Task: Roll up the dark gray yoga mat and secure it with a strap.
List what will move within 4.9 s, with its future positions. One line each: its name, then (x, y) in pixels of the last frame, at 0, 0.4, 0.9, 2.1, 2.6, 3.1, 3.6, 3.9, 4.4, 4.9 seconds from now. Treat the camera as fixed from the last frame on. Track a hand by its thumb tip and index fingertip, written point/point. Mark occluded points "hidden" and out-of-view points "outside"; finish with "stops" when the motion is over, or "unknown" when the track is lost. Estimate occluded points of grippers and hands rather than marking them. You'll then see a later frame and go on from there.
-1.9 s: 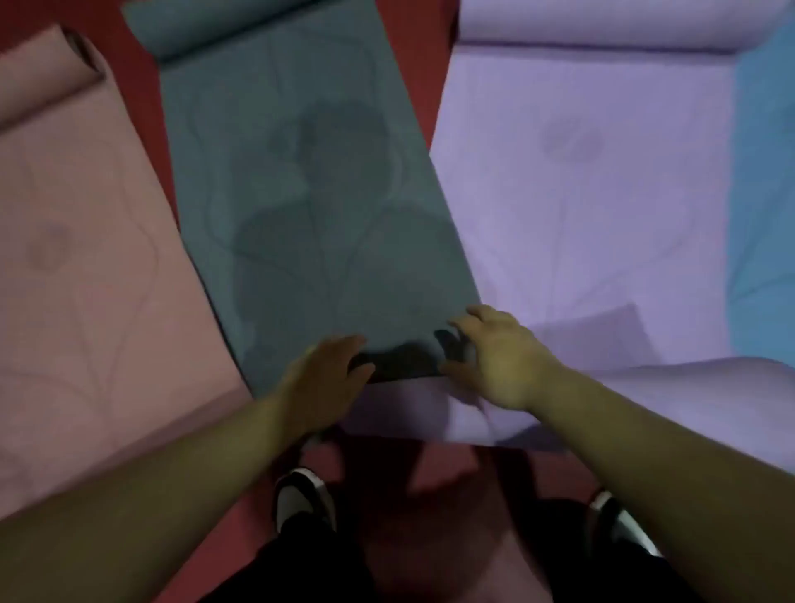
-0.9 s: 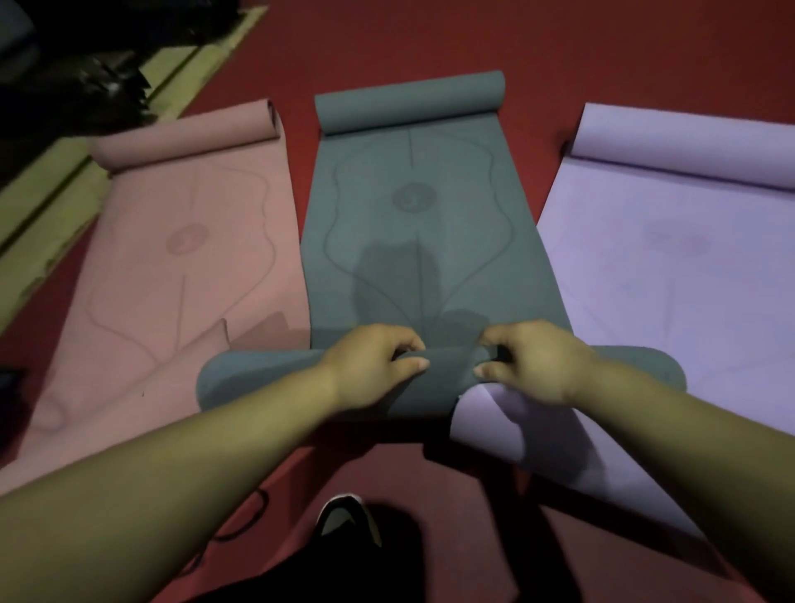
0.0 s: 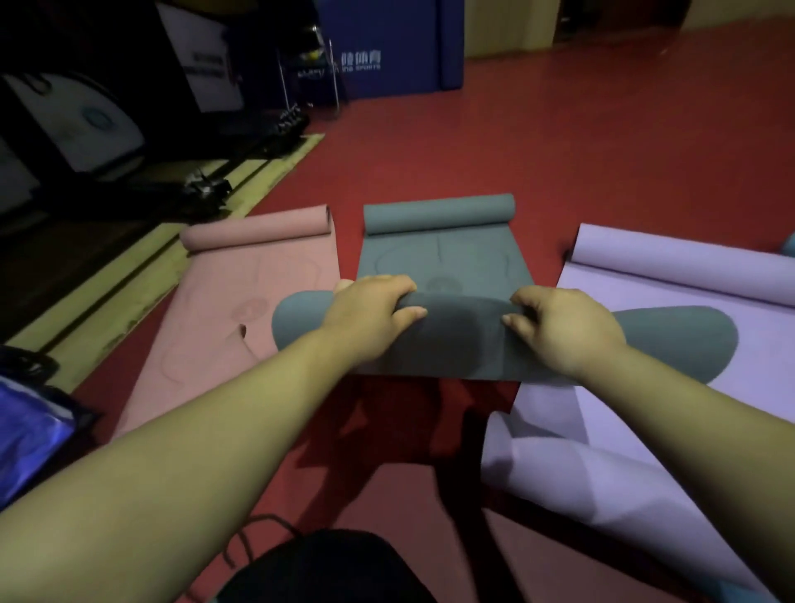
dark gray yoga mat: (453, 305) (483, 269) (456, 352) (447, 411) (445, 415) stops
left hand: (424, 308)/(409, 299) (452, 258)/(429, 252) (389, 425)/(368, 436) (399, 539)/(382, 541) (403, 528)/(402, 531) (404, 541)/(402, 538) (405, 533)/(397, 545) (402, 532)/(409, 524) (399, 558)/(399, 543) (404, 560)/(395, 548)
right hand: (507, 314)/(513, 309) (554, 289)/(573, 290) (507, 431)/(500, 411) (489, 523)/(484, 510) (486, 526)/(483, 527) (488, 538)/(504, 538) (500, 550)/(495, 529) (496, 536)/(483, 518) (492, 534)/(475, 519) (501, 558)/(486, 525)

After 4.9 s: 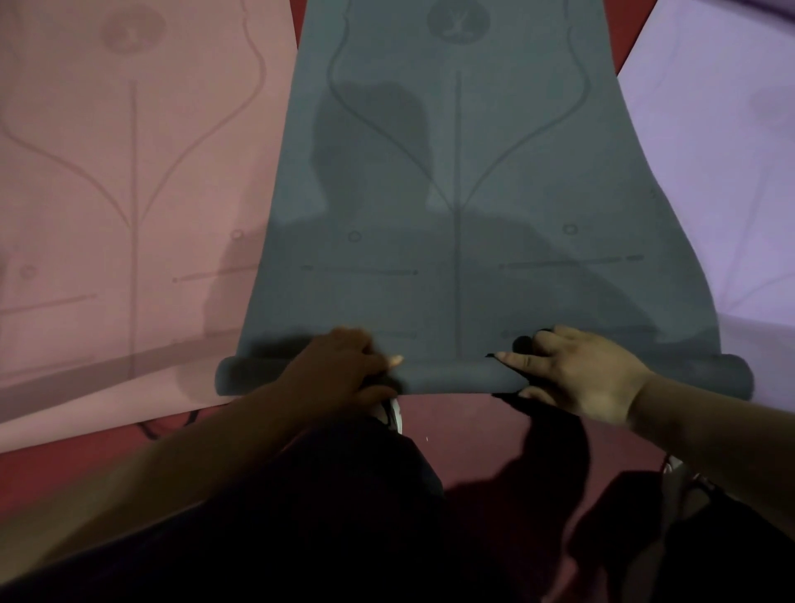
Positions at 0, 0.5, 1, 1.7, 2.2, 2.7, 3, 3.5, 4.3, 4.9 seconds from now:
dark gray yoga mat: (458, 216) (458, 213) (461, 209) (460, 203) (461, 203) (461, 198) (461, 198) (460, 192) (460, 186) (461, 183)
left hand: (396, 390)/(381, 371) (392, 365)/(398, 332) (382, 377)/(383, 351) (386, 358)/(396, 332) (387, 348)/(392, 320) (383, 349)/(393, 319) (382, 342)/(391, 313) (380, 340)/(397, 306) (376, 330)/(389, 299) (364, 335)/(387, 291)
right hand: (521, 390)/(501, 351) (535, 381)/(509, 338) (524, 373)/(504, 337) (525, 362)/(502, 331) (547, 361)/(511, 317) (522, 343)/(504, 312) (523, 348)/(505, 309) (520, 336)/(501, 302) (509, 326)/(497, 294) (503, 327)/(509, 292)

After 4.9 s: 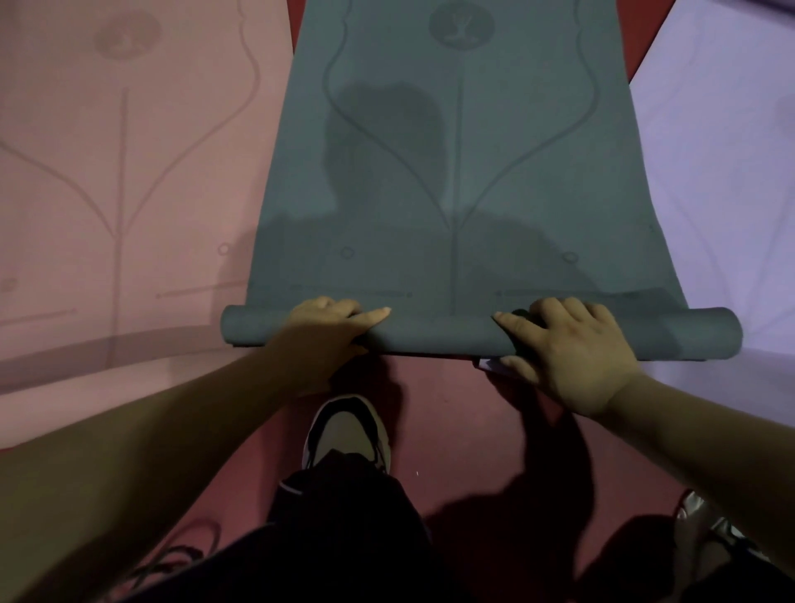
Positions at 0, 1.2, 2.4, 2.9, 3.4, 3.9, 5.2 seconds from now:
dark gray yoga mat: (457, 199) (468, 241) (464, 225) (464, 220) (463, 218) (464, 211) (467, 187)
left hand: (353, 358)/(378, 311) (382, 414)/(399, 371) (395, 386)/(404, 352) (394, 386)/(405, 347) (392, 388)/(405, 349) (396, 381)/(414, 334) (395, 370)/(406, 306)
right hand: (501, 356)/(509, 316) (537, 409)/(524, 374) (533, 407)/(523, 362) (529, 395)/(522, 351) (524, 381)/(515, 337) (523, 379)/(516, 338) (518, 349)/(511, 306)

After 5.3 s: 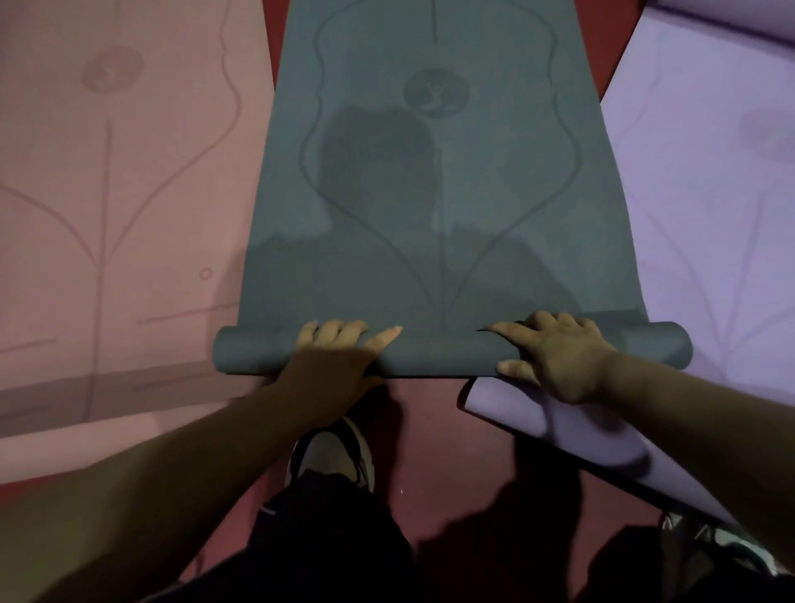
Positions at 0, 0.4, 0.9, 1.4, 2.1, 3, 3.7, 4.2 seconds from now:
dark gray yoga mat: (441, 208) (442, 206) (443, 194) (443, 188) (442, 182) (435, 209) (425, 251) (426, 247)
left hand: (377, 386)/(388, 326) (382, 365)/(389, 315) (384, 349)/(398, 305) (388, 338)/(406, 296) (394, 332)/(407, 283) (368, 351)/(386, 297) (367, 426)/(390, 364) (367, 419)/(382, 366)
right hand: (496, 364)/(489, 319) (494, 361)/(486, 315) (496, 347)/(493, 314) (499, 342)/(492, 303) (492, 332)/(488, 290) (490, 343)/(480, 297) (487, 419)/(475, 370) (479, 422)/(469, 364)

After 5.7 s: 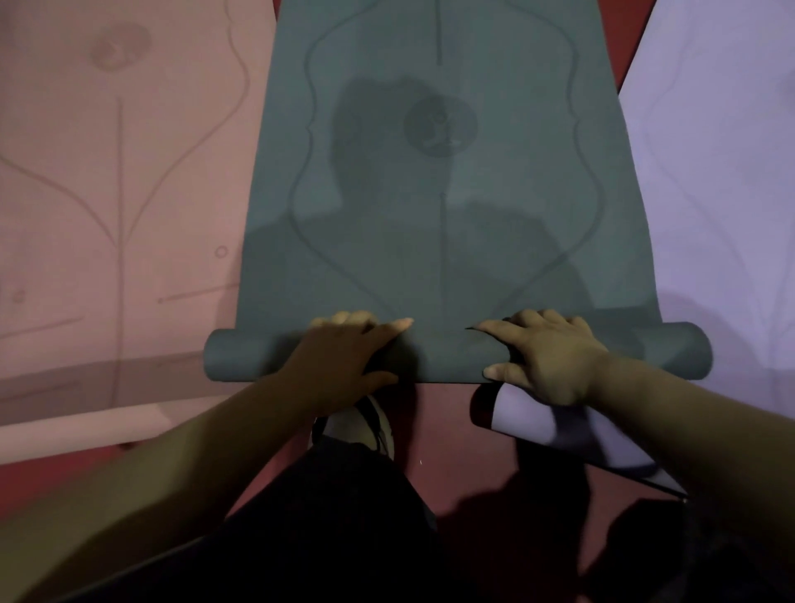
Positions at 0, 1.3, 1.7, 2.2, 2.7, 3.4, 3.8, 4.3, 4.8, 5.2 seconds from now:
dark gray yoga mat: (445, 209) (443, 198) (442, 195) (441, 192) (442, 186) (443, 175) (446, 165) (445, 160) (445, 157) (444, 152)
left hand: (394, 377)/(406, 321) (387, 365)/(398, 308) (392, 356)/(399, 295) (391, 341)/(395, 289) (388, 342)/(387, 290) (393, 321)/(386, 266) (386, 333)/(386, 270) (385, 330)/(384, 262) (389, 303)/(388, 244) (385, 303)/(385, 245)
right hand: (484, 367)/(476, 318) (480, 349)/(478, 297) (480, 348)/(483, 297) (480, 341)/(491, 295) (481, 342)/(488, 289) (487, 323)/(502, 275) (486, 308)/(498, 265) (489, 300)/(499, 257) (492, 302)/(505, 259) (492, 296)/(501, 250)

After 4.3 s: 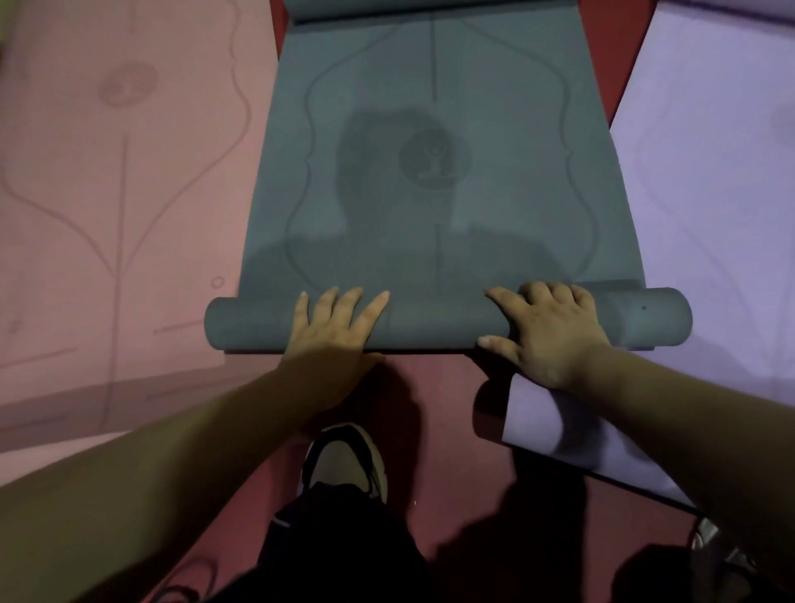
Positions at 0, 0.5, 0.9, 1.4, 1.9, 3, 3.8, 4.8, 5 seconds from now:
dark gray yoga mat: (439, 195) (438, 192) (437, 188) (439, 183) (440, 224) (437, 229) (438, 224) (435, 215) (437, 213)
left hand: (378, 363)/(378, 295) (383, 337)/(382, 277) (379, 337)/(379, 278) (381, 330)/(384, 268) (379, 386)/(388, 328) (385, 395)/(391, 341) (384, 381)/(384, 325) (383, 367)/(378, 316) (384, 365)/(376, 309)
right hand: (483, 335)/(494, 290) (487, 337)/(500, 292) (487, 331)/(496, 282) (488, 321)/(496, 278) (505, 376)/(500, 325) (504, 385)/(511, 343) (500, 370)/(512, 327) (499, 361)/(513, 309) (500, 351)/(509, 301)

